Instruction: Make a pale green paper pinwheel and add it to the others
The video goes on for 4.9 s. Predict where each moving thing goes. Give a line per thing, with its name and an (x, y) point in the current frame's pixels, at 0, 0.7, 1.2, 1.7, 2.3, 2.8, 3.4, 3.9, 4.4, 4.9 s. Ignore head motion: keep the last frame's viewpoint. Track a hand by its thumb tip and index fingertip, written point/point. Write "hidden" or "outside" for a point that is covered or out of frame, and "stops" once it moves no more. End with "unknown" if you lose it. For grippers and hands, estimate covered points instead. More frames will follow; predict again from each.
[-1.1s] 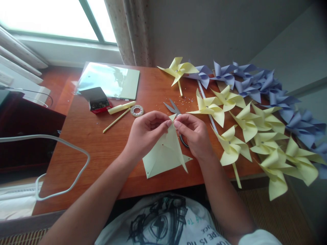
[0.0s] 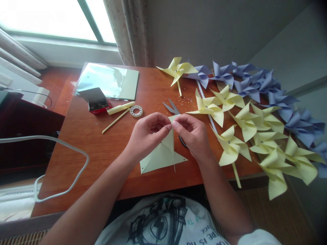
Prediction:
pale green pinwheel paper: (163, 146) (160, 146) (159, 145) (158, 144) (159, 142) (158, 143) (157, 143) (156, 143) (156, 144) (153, 147)
black-handled scissors: (177, 114) (177, 114) (180, 120) (180, 123) (178, 126) (178, 126) (178, 127) (178, 127) (188, 116) (190, 116)
left hand: (176, 128)/(171, 128) (173, 124)/(169, 125) (171, 122)/(166, 124) (168, 119)/(164, 121) (170, 123)/(165, 121) (170, 124)/(165, 122) (167, 123)/(166, 122) (168, 123)/(166, 121) (170, 121)/(165, 120) (171, 122)/(164, 123)
right hand: (173, 123)/(173, 126) (186, 117)/(183, 117) (185, 133)/(187, 124) (177, 138)/(180, 119) (176, 142)/(179, 122) (177, 142)/(179, 122) (178, 140)/(180, 122) (178, 138)/(180, 123) (190, 126)/(181, 123) (185, 128)/(184, 122)

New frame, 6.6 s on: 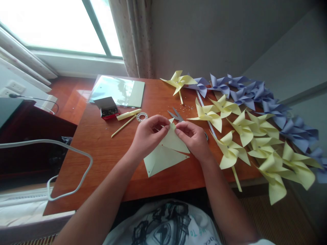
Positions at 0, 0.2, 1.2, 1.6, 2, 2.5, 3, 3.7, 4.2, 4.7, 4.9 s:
pale green pinwheel paper: (164, 146) (163, 147) (166, 148) (173, 134) (179, 134) (174, 131) (173, 133) (173, 140) stops
left hand: (172, 127)/(170, 127) (172, 128)/(170, 128) (171, 125)/(169, 128) (152, 110)/(149, 107) (168, 123)/(170, 119) (166, 120)/(168, 117) (165, 120)/(165, 120) (119, 111)/(114, 113) unknown
right hand: (175, 130)/(175, 130) (175, 131)/(174, 131) (182, 127)/(181, 132) (199, 119)/(196, 124) (204, 117)/(201, 123) (199, 116)/(198, 114) (197, 117)/(195, 120) (188, 121)/(187, 124) stops

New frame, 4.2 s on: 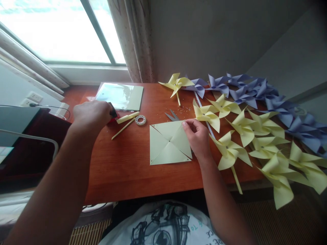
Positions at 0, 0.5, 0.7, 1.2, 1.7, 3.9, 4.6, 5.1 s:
pale green pinwheel paper: (170, 142) (170, 141) (170, 142) (170, 142) (170, 142) (167, 134) (169, 137) (171, 135)
right hand: (184, 122)/(183, 126) (184, 123)/(182, 125) (183, 123)/(182, 126) (184, 123)/(182, 125) (184, 123)/(182, 126) (182, 115)/(186, 112) stops

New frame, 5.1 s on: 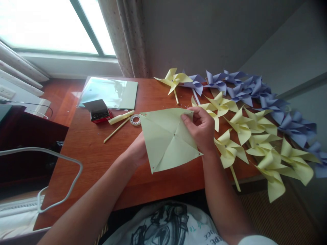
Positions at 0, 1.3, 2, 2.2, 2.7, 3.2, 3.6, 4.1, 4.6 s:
pale green pinwheel paper: (171, 137) (160, 122) (159, 117) (158, 117) (160, 118) (159, 120) (160, 121) (159, 120) (154, 120)
right hand: (182, 116)/(185, 114) (187, 121)/(185, 116) (156, 141)/(148, 140) (153, 143)/(149, 144) (163, 127)/(162, 127) (169, 124)/(166, 125) (170, 123)/(168, 126) (168, 124)/(168, 127) (172, 131)/(168, 129)

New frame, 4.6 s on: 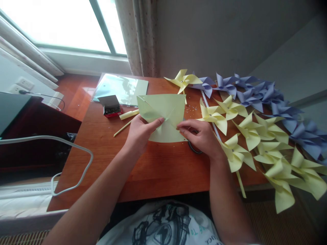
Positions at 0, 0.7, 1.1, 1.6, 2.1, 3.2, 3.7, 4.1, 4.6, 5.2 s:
pale green pinwheel paper: (164, 118) (166, 119) (165, 119) (167, 119) (168, 119) (172, 121) (171, 121) (166, 121) (167, 121) (169, 121)
left hand: (167, 119)/(164, 113) (171, 123)/(166, 119) (169, 121)/(164, 116) (172, 125)/(167, 119) (173, 125)/(169, 120) (173, 125)/(168, 119) (175, 127)/(170, 119) (174, 127)/(170, 117) (174, 125)/(170, 118) (174, 130)/(171, 123)
right hand: (181, 129)/(176, 128) (173, 136)/(174, 139) (179, 137)/(172, 136) (174, 131)/(175, 136) (176, 129)/(177, 134) (198, 114)/(197, 112) (191, 122)/(189, 121) (178, 128)/(171, 128) stops

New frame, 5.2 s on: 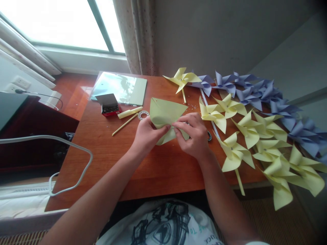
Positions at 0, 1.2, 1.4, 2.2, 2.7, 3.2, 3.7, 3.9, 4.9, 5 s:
pale green pinwheel paper: (168, 119) (168, 126) (168, 126) (169, 124) (171, 123) (176, 131) (171, 126) stops
left hand: (173, 128)/(170, 121) (172, 130)/(169, 124) (173, 130)/(170, 124) (175, 128)/(170, 124) (173, 129)/(172, 124) (171, 133)/(172, 133) (173, 131)/(170, 127) (175, 130)/(171, 125) stops
right hand: (176, 128)/(171, 126) (179, 125)/(171, 125) (179, 126)/(171, 125) (178, 125)/(176, 118) (187, 118)/(184, 114) (188, 118)/(182, 115) (176, 127)/(177, 125) stops

